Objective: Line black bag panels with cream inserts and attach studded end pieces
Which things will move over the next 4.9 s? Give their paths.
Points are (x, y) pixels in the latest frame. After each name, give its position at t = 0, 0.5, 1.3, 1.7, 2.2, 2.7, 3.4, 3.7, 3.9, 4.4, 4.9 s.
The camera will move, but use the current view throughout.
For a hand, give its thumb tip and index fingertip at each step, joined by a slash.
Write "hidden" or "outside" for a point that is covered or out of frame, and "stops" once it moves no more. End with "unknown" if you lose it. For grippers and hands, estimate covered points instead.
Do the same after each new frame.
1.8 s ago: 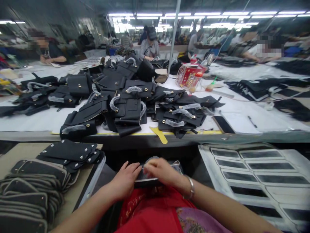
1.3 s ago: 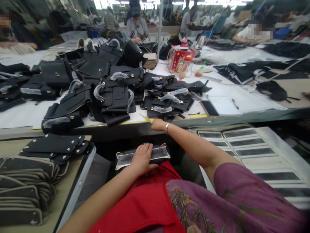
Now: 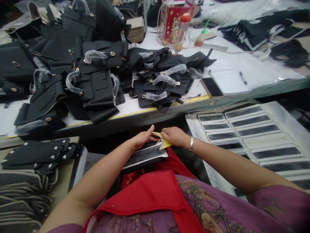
yellow forked plastic tool: (164, 140) (171, 142) (165, 139) (149, 138) (183, 149) (177, 161) (173, 160) (171, 158) (172, 157) (168, 150) (177, 151)
black bag with cream-edged insert: (144, 157) (145, 158) (143, 159) (138, 157) (136, 159) (136, 160) (134, 160) (134, 160) (134, 159) (132, 160) (134, 158)
left hand: (154, 125)/(160, 138) (158, 136)/(158, 142) (153, 143)/(150, 152) (137, 146)/(138, 148) (168, 163)/(158, 137) (160, 157)/(158, 137) (162, 164)/(158, 138) (163, 161)/(155, 138) (164, 160)/(156, 137) (160, 157)/(151, 136) (159, 159)/(157, 143)
right hand: (161, 133)/(164, 137) (156, 135)/(161, 138) (149, 140)/(156, 140) (133, 145)/(140, 142) (174, 137)/(178, 138) (166, 147)/(170, 148) (165, 145)/(169, 147) (166, 144)/(169, 147) (165, 142)/(169, 145) (157, 138)/(162, 138) (179, 127)/(171, 140)

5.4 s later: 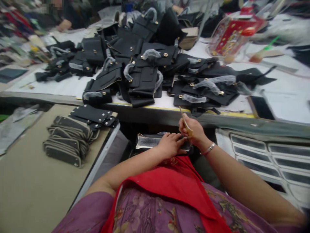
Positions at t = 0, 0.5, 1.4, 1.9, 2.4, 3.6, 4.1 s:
yellow forked plastic tool: (188, 129) (153, 126) (145, 123) (147, 128) (149, 129) (168, 137) (152, 130)
black bag with cream-edged insert: (163, 143) (161, 143) (160, 141) (161, 141) (160, 141) (157, 140) (159, 143)
left hand: (184, 153)/(185, 139) (127, 133)/(139, 132) (132, 134)/(140, 138) (133, 133)/(140, 138) (134, 133)/(141, 135) (128, 134)/(134, 134) (133, 128)/(142, 132)
right hand: (186, 111)/(181, 126) (140, 125)/(148, 126) (133, 131)/(139, 130) (134, 132)/(142, 132) (135, 132)/(143, 132) (157, 129)/(165, 136) (144, 117)/(148, 131)

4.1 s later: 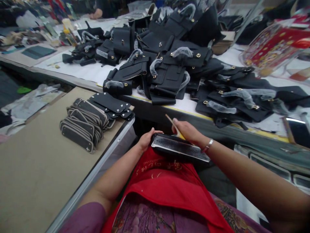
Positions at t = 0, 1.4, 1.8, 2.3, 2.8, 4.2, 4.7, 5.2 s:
yellow forked plastic tool: (179, 133) (159, 115) (163, 113) (160, 112) (169, 134) (173, 135) (175, 135) (180, 145)
black bag with cream-edged insert: (180, 148) (175, 149) (174, 147) (175, 145) (176, 142) (179, 143) (181, 145) (177, 146)
left hand: (155, 127)/(163, 132) (153, 133)/(158, 132) (153, 132)/(158, 131) (153, 132)/(158, 131) (156, 133)/(157, 128) (158, 126)/(163, 132) (158, 129)/(161, 130) (158, 133)/(157, 132)
right hand: (174, 118)/(173, 133) (154, 103)/(154, 116) (161, 100)/(159, 112) (156, 101)/(155, 114) (160, 123)/(168, 131) (160, 131)/(166, 134) (163, 130)/(168, 134) (165, 136)/(172, 141)

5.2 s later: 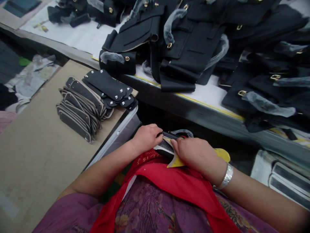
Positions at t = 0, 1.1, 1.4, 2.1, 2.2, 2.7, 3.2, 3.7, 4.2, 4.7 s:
yellow forked plastic tool: (190, 157) (180, 159) (179, 163) (170, 160) (171, 161) (170, 161) (171, 159) (175, 161) (192, 135) (180, 118)
black bag with cream-edged insert: (186, 157) (191, 157) (191, 158) (186, 158) (186, 158) (186, 158) (184, 155) (189, 158) (189, 157) (182, 152)
right hand: (172, 143)/(180, 146) (168, 143)/(176, 147) (167, 146)/(177, 150) (164, 146)/(173, 152) (164, 146)/(173, 152) (165, 144)/(174, 151) (163, 142)/(170, 148) (163, 144)/(171, 148) (185, 116)/(184, 133) (180, 94)/(171, 115)

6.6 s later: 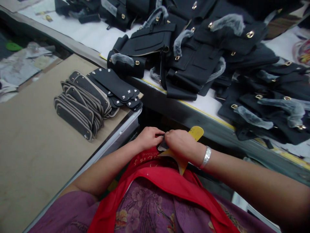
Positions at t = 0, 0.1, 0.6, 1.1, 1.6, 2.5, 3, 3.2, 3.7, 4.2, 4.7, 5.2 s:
yellow forked plastic tool: (181, 150) (179, 149) (183, 154) (181, 151) (215, 127) (192, 126) (190, 143) (189, 142) (188, 143) (191, 145) (191, 147) (192, 139)
black bag with cream-edged insert: (186, 160) (186, 160) (189, 162) (189, 162) (193, 159) (192, 157) (196, 157) (196, 155) (196, 155) (196, 157) (200, 160) (200, 158)
left hand: (163, 137)/(168, 137) (164, 138)/(167, 137) (168, 138)/(164, 139) (167, 138)/(166, 139) (167, 139)/(168, 138) (167, 137)/(167, 137) (167, 137)/(169, 138) (166, 137)/(169, 137) (167, 135)/(170, 133) (167, 138)/(168, 137) (169, 137)/(169, 137) (170, 141)/(168, 141)
right hand: (168, 139)/(167, 141) (166, 139)/(166, 141) (170, 139)/(173, 141) (169, 139)/(170, 141) (208, 98)/(189, 116) (188, 108)/(180, 128) (177, 134)/(183, 137) (176, 134)/(182, 137) (176, 133)/(179, 139) (179, 133)/(183, 141) (180, 135)/(183, 141) (177, 134)/(182, 137)

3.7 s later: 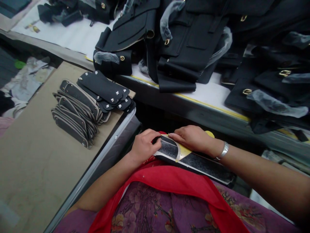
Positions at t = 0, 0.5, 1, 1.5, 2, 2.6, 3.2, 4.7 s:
yellow forked plastic tool: (186, 145) (189, 147) (189, 149) (189, 141) (189, 140) (187, 146) (189, 150) (190, 153)
black bag with cream-edged insert: (194, 161) (195, 162) (198, 165) (199, 164) (197, 164) (194, 161) (192, 161) (192, 163)
left hand: (159, 139)/(162, 136) (160, 141)/(161, 139) (162, 140)/(163, 140) (162, 145)/(162, 144) (160, 147)/(162, 142) (166, 136)/(169, 136) (166, 140)/(168, 138) (166, 139)/(169, 138)
right hand: (170, 135)/(177, 140) (173, 134)/(180, 142) (174, 138)/(181, 142) (170, 137)/(179, 137) (169, 138)/(178, 138) (167, 139)/(178, 142) (168, 143)/(177, 143) (167, 146)/(175, 144)

